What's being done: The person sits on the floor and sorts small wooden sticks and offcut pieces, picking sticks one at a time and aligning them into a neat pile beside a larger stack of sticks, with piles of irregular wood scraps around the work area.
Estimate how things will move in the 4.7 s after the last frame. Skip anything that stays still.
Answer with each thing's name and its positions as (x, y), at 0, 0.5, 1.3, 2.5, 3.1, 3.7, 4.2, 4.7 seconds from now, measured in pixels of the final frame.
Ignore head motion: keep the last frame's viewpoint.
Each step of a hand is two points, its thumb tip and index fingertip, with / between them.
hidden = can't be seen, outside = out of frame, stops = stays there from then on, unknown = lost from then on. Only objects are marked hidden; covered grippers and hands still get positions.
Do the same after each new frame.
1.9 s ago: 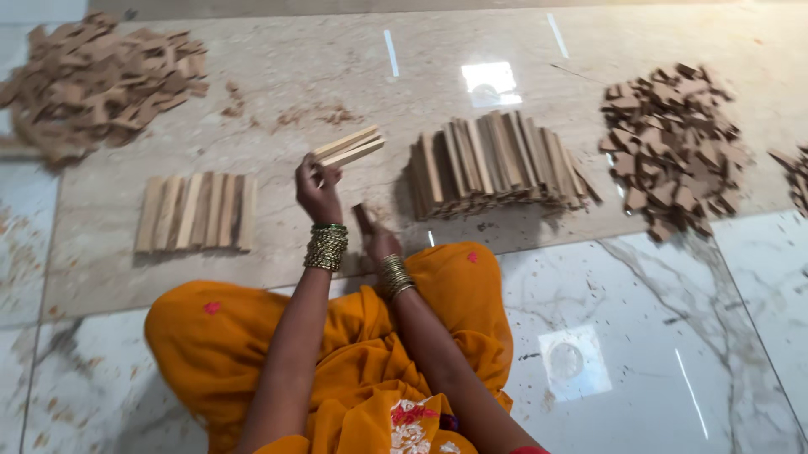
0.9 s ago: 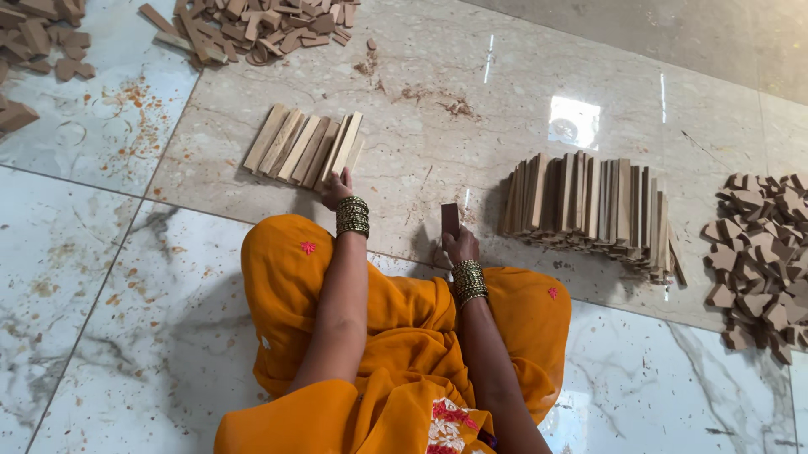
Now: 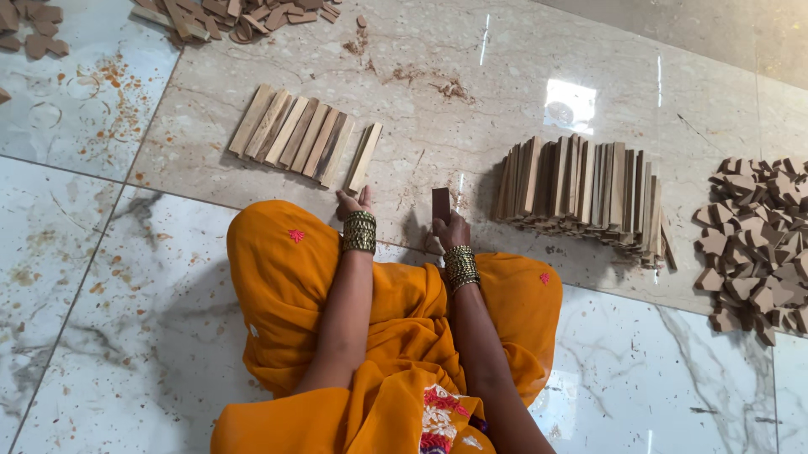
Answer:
bunch of pale wooden sticks: (364, 156) (370, 159) (355, 153) (358, 148) (359, 159) (351, 154) (338, 143) (334, 143)
left hand: (329, 180)/(339, 190) (420, 184)/(414, 137) (393, 172)/(383, 131) (370, 142)/(361, 130) (416, 177)/(399, 131) (397, 168)/(389, 130) (386, 149)/(371, 107) (290, 143)/(246, 162)

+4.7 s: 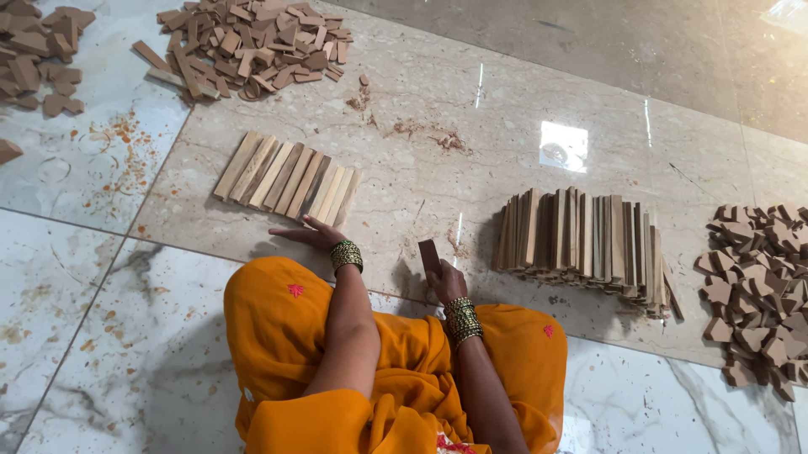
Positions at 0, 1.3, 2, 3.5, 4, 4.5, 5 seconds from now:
small brown sandpaper piece: (429, 255) (425, 257) (530, 263) (483, 248) (430, 241) (415, 251) (452, 240)
small bunch of thin pale wooden sticks: hidden hidden hidden (458, 227) (409, 268) (423, 244) (425, 243)
left hand: (293, 200)/(249, 217) (226, 184)/(192, 212) (465, 223)/(466, 198) (453, 246)/(456, 239) (413, 282)/(406, 257) (418, 272)/(412, 246) (418, 260)/(420, 242)
right hand: (424, 267)/(432, 262) (420, 271)/(428, 262) (519, 277)/(523, 266) (483, 259)/(485, 238) (432, 253)/(431, 222) (427, 260)/(419, 229) (452, 254)/(461, 215)

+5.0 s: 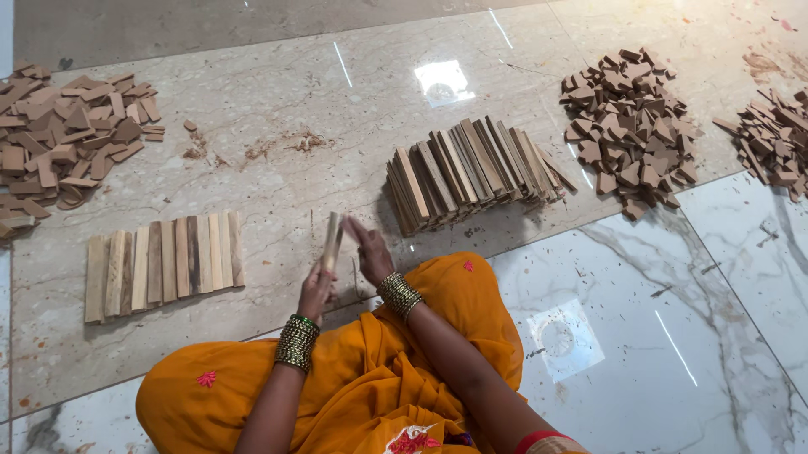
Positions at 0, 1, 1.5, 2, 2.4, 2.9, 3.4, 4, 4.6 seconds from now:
small brown sandpaper piece: (351, 230) (323, 256) (350, 227) (352, 226) (361, 219) (357, 222) stops
small bunch of thin pale wooden sticks: (331, 245) (324, 251) (329, 248) (321, 248) (341, 251) (285, 227) (212, 233) (211, 240) (174, 231)
left hand: (332, 263)/(328, 246) (341, 274)/(322, 267) (335, 274)/(314, 259) (331, 261)/(313, 259) (329, 266)/(328, 247) (277, 247)/(267, 235) (211, 245)/(202, 243) (221, 248)/(218, 250) (163, 243)/(148, 244)
right hand: (360, 241)/(345, 204) (343, 262)/(313, 236) (371, 235)/(348, 204) (371, 237)/(350, 205) (381, 230)/(357, 197) (376, 238)/(356, 199) (374, 243)/(357, 207) stops

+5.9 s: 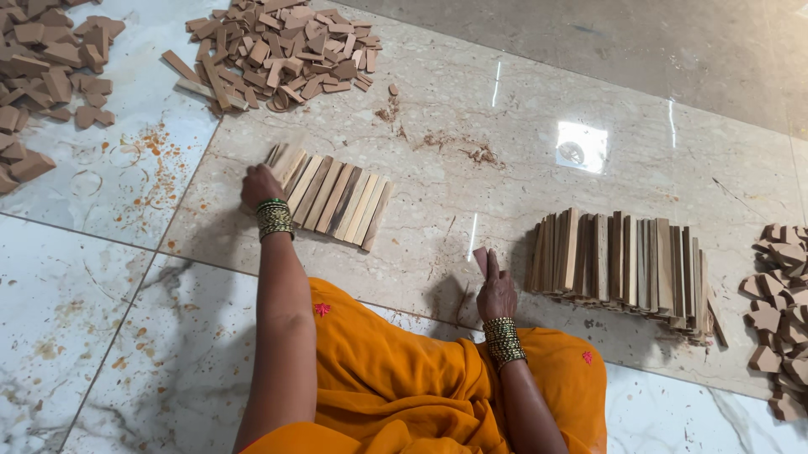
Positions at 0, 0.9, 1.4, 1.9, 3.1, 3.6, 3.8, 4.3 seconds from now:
small brown sandpaper piece: (482, 260) (482, 260) (481, 260) (481, 260) (537, 255) (548, 254) (523, 274) (445, 277)
light wooden stick: hidden hidden hidden hidden hidden (548, 230) (532, 251) (445, 241)
left hand: (262, 164)/(262, 164) (291, 195)/(276, 190) (281, 186)/(269, 185) (269, 183)/(263, 185) (436, 274)/(428, 268) (448, 275)/(443, 272) (466, 268)/(471, 258) (454, 254)/(454, 231)
right hand: (489, 278)/(492, 246) (488, 281)/(492, 247) (488, 281)/(492, 247) (487, 282)/(492, 246) (538, 275)/(560, 260) (543, 269)/(568, 261) (508, 267)/(514, 262) (447, 289)/(459, 253)

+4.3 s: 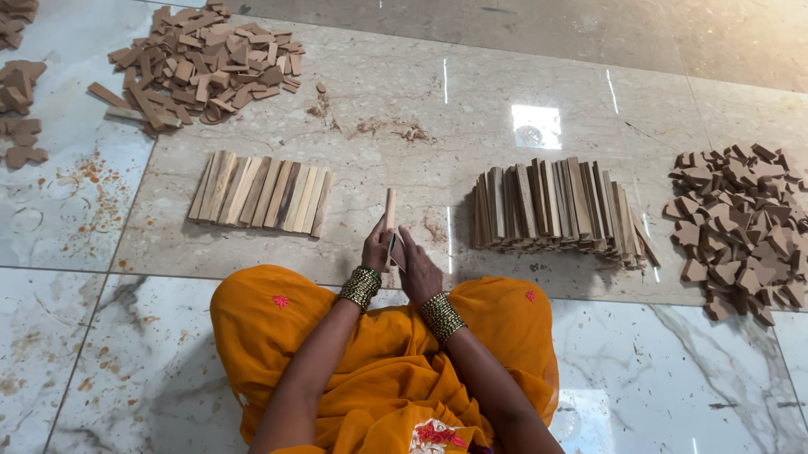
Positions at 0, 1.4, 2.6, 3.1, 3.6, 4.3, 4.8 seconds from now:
small brown sandpaper piece: (396, 250) (432, 238) (436, 245) stops
light wooden stick: (390, 217) (225, 180) stops
left hand: (400, 226)/(398, 206) (222, 176)/(217, 176) (235, 181)/(189, 160) (232, 181)/(191, 156) (226, 176)/(223, 176) (225, 179)/(216, 178) (232, 177)/(229, 175)
right hand: (402, 261)/(404, 224) (437, 256)/(439, 218) (434, 262)/(441, 226) stops

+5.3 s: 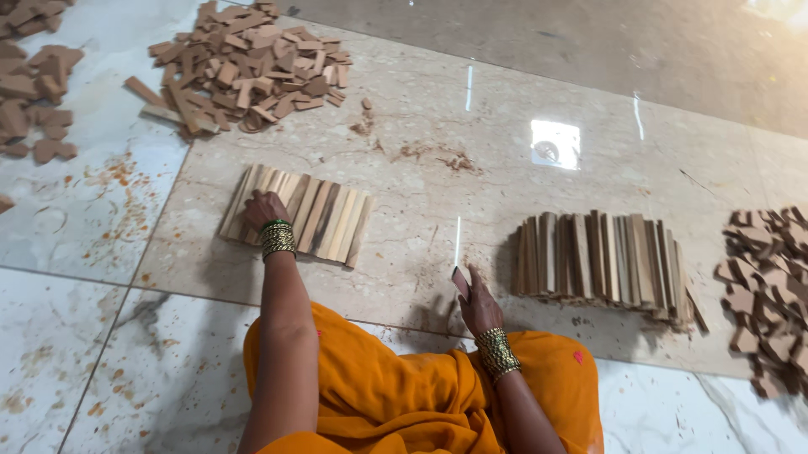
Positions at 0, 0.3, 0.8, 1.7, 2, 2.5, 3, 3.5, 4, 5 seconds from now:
small brown sandpaper piece: (461, 281) (482, 272) (558, 260) (494, 285) (425, 292) (499, 256) (474, 264) (463, 268) (484, 263) (470, 263)
tan wooden stick: hidden hidden hidden (471, 249) (412, 244) (468, 289) (447, 280) (446, 278) (456, 279) (452, 263)
left hand: (272, 195)/(267, 194) (304, 196)/(293, 185) (355, 215)/(352, 202) (448, 274)/(453, 266) (414, 242)/(430, 245) (461, 294)/(472, 291) (456, 286)/(458, 269) (455, 284)/(447, 271) (460, 288)/(453, 273) (452, 275)/(443, 264)
right hand: (459, 297)/(472, 261) (490, 285)/(496, 261) (559, 279)/(582, 262) (481, 281)/(485, 270) (437, 302)/(435, 270) (505, 264)/(514, 234) (483, 274)/(488, 240) (472, 277)/(477, 244) (490, 274)/(498, 237) (475, 274)/(488, 239)

